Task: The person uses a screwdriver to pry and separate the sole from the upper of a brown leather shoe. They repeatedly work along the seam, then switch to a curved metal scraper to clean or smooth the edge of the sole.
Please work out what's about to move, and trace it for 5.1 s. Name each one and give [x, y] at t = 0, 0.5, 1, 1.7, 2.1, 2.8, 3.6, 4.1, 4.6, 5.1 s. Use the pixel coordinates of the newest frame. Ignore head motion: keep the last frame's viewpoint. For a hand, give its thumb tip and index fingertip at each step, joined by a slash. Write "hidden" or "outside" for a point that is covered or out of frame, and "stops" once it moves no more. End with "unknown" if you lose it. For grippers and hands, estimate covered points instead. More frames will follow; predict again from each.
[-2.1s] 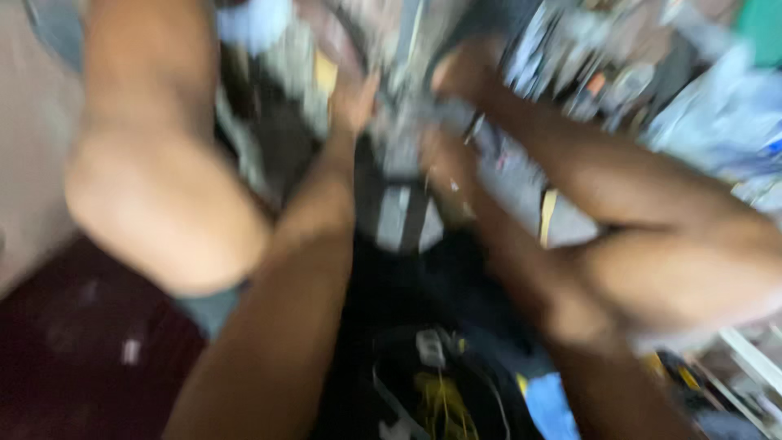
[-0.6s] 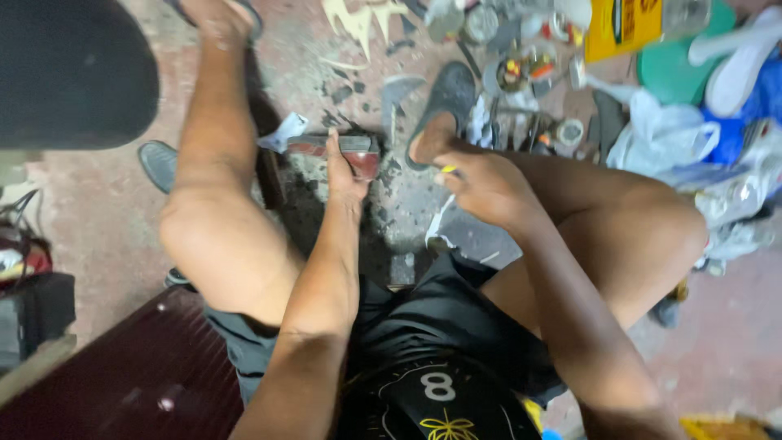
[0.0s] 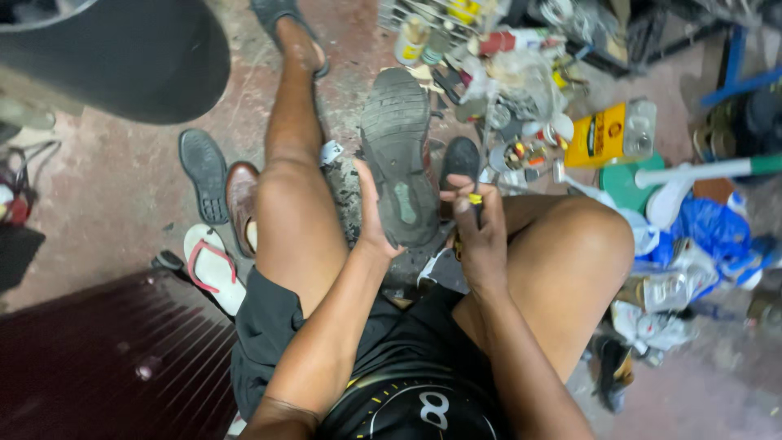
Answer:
brown leather brogue shoe: [398, 156] [314, 119] [291, 118] [385, 117] [453, 127] [494, 150] [462, 96] [393, 131] [409, 92] [448, 75]
yellow and black screwdriver: [475, 199] [417, 210] [367, 247] stops
left hand: [354, 160]/[425, 157] [296, 149]/[325, 127] [302, 140]/[317, 140] [427, 142]/[423, 138] [490, 133]/[479, 151] [470, 79]/[486, 97] [437, 114]/[458, 66] [389, 135]/[405, 106] [374, 86]/[415, 71] [434, 108]/[446, 51]
right hand: [461, 201]/[461, 193] [411, 154]/[425, 137] [327, 194]/[340, 142] [471, 177]/[457, 170] [544, 176]/[506, 169] [574, 177]/[548, 137] [530, 201]/[502, 177] [465, 228]/[454, 222] [454, 260]/[447, 265] [473, 233]/[466, 235]

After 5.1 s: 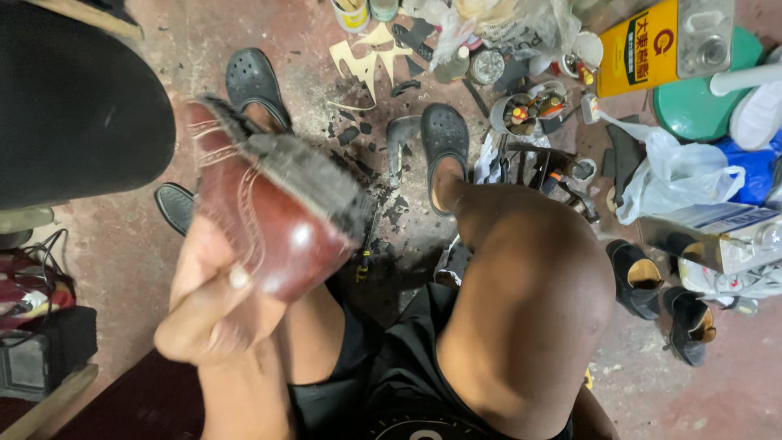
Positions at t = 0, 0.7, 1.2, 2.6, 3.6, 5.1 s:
brown leather brogue shoe: [276, 198] [253, 220] [231, 230] [142, 193] [281, 258] [346, 296]
curved metal scraper blade: [400, 139] hidden hidden [397, 135] outside [497, 349]
left hand: [253, 281]/[268, 148] [228, 282]/[255, 211] [196, 277]/[226, 189] [85, 259]/[148, 158] [302, 279]/[308, 252] [464, 418]/[396, 345]
right hand: [485, 217]/[479, 217] [584, 208]/[557, 185] [524, 215]/[519, 212] [377, 153]/[403, 142] [747, 231]/[693, 129] [478, 303]/[486, 284]

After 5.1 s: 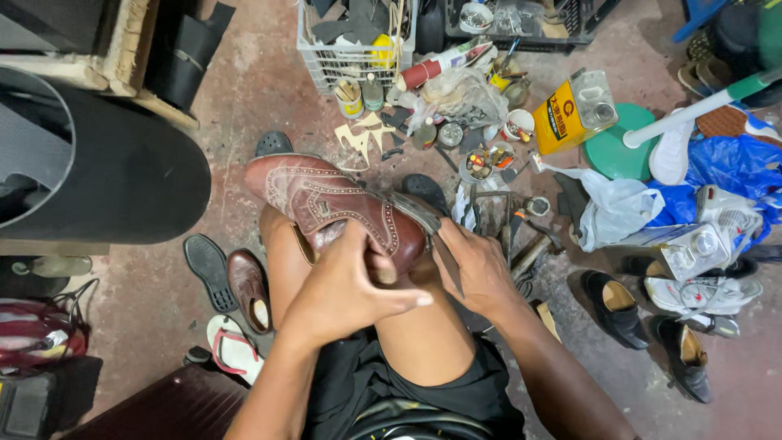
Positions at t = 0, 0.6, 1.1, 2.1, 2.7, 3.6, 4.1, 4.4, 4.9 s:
brown leather brogue shoe: [340, 205] [351, 225] [341, 228] [345, 229] [332, 225] [325, 230] [321, 236] [331, 234] [317, 230]
curved metal scraper blade: [447, 263] [457, 280] [451, 289] [444, 285] [431, 253] [427, 265] [419, 249] [429, 278] [420, 266]
left hand: [422, 295]/[374, 251] [427, 286]/[392, 248] [413, 276]/[384, 247] [419, 278]/[406, 264] [410, 279]/[397, 259] [397, 281]/[383, 271] [396, 295]/[384, 275] [405, 293]/[389, 272] [391, 286]/[378, 272]
right hand: [436, 248]/[439, 230] [447, 263]/[443, 246] [437, 265]/[441, 254] [433, 271]/[436, 245] [436, 255]/[422, 206] [433, 263]/[418, 223] [421, 264]/[435, 267] [450, 283]/[435, 239] [419, 264]/[415, 228]

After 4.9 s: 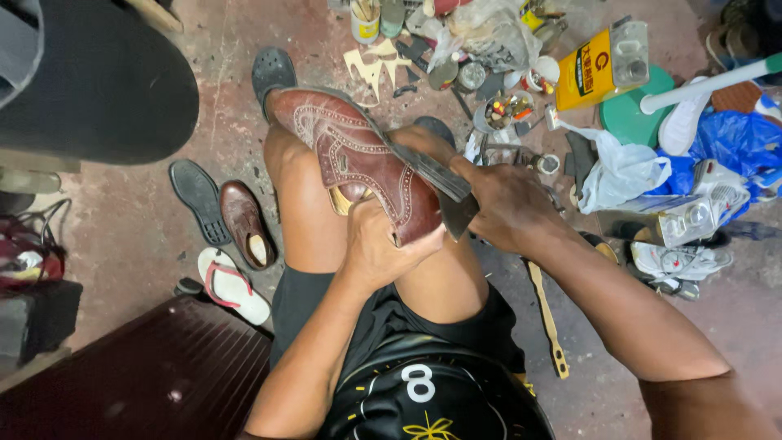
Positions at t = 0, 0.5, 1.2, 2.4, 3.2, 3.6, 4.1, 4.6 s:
brown leather brogue shoe: [364, 161] [365, 168] [369, 175] [299, 75] [368, 145] [362, 151] [368, 155] [348, 166]
curved metal scraper blade: [458, 210] [456, 192] [429, 134] [491, 4] [423, 66] [438, 73] [457, 70] [484, 56]
left hand: [441, 228]/[428, 213] [436, 243]/[422, 223] [432, 248]/[421, 208] [222, 53]/[296, 25] [329, 92]/[354, 96] [333, 102]/[352, 121] [332, 105]/[360, 118] [295, 123]/[331, 106]
right hand: [458, 208]/[456, 170] [471, 211]/[454, 181] [447, 165]/[446, 144] [394, 55]/outside [381, 87]/[388, 99] [365, 113]/[378, 72] [392, 87]/[394, 80] [426, 77]/[422, 68]

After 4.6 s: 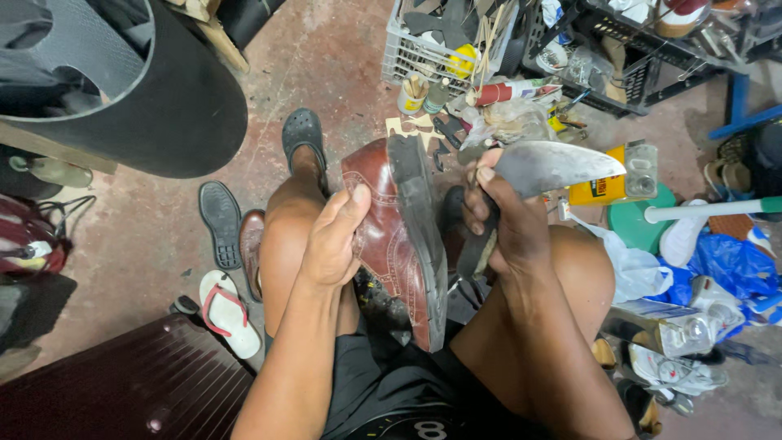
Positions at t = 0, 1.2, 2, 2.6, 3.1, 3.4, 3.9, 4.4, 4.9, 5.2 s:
brown leather brogue shoe: [398, 238] [387, 184] [365, 181] [388, 184] [414, 195] [412, 190] [356, 164] [370, 178] stops
curved metal scraper blade: [538, 171] [491, 183] [487, 202] [500, 168] [512, 180] [506, 196] [514, 179] [513, 185] stops
left hand: [361, 193]/[393, 183] [372, 184]/[376, 158] [285, 159]/[310, 128] [403, 212]/[400, 190] [470, 278]/[455, 237] [431, 212]/[444, 209] [437, 223]/[441, 203] [370, 214]/[377, 171] [336, 217]/[360, 147] [354, 230]/[365, 135]
right hand: [483, 177]/[480, 168] [469, 180]/[437, 207] [435, 253]/[435, 175] [477, 171]/[446, 164] [481, 180]/[461, 170] [480, 185]/[457, 171] [483, 171]/[456, 163] [478, 182]/[453, 173] stops

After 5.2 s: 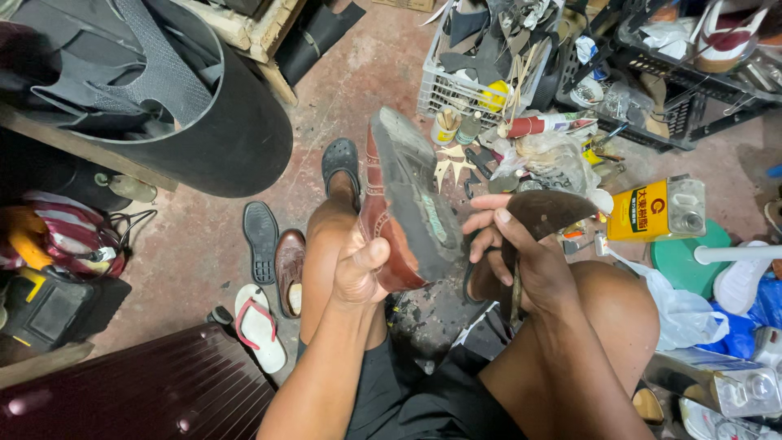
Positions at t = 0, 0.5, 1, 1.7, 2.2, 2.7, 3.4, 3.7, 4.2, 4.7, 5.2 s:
brown leather brogue shoe: [406, 202] [448, 209] [486, 226] [508, 213] [499, 204] [442, 221] [400, 201] [419, 196] [475, 222] [464, 233] [434, 237]
curved metal scraper blade: [542, 215] [550, 212] [570, 212] [600, 217] [582, 212] [554, 206] [529, 201] [563, 203] [629, 216] [624, 226] [616, 241]
left hand: [382, 246]/[398, 162] [474, 310]/[476, 288] [496, 330]/[495, 297] [517, 321]/[477, 293] [498, 277]/[489, 238] [436, 237]/[443, 191] [396, 231]/[397, 172] [439, 244]/[434, 197] [471, 267]/[480, 238] [480, 289]/[485, 229] [490, 301]/[472, 248]
right hand: [503, 213]/[479, 205] [513, 208]/[496, 199] [555, 212]/[517, 204] [575, 206]/[529, 181] [552, 196]/[507, 191] [551, 187]/[487, 192] [503, 192]/[471, 187] [527, 190]/[500, 175] [572, 208]/[574, 162] [559, 221]/[571, 179] [567, 222]/[549, 187]

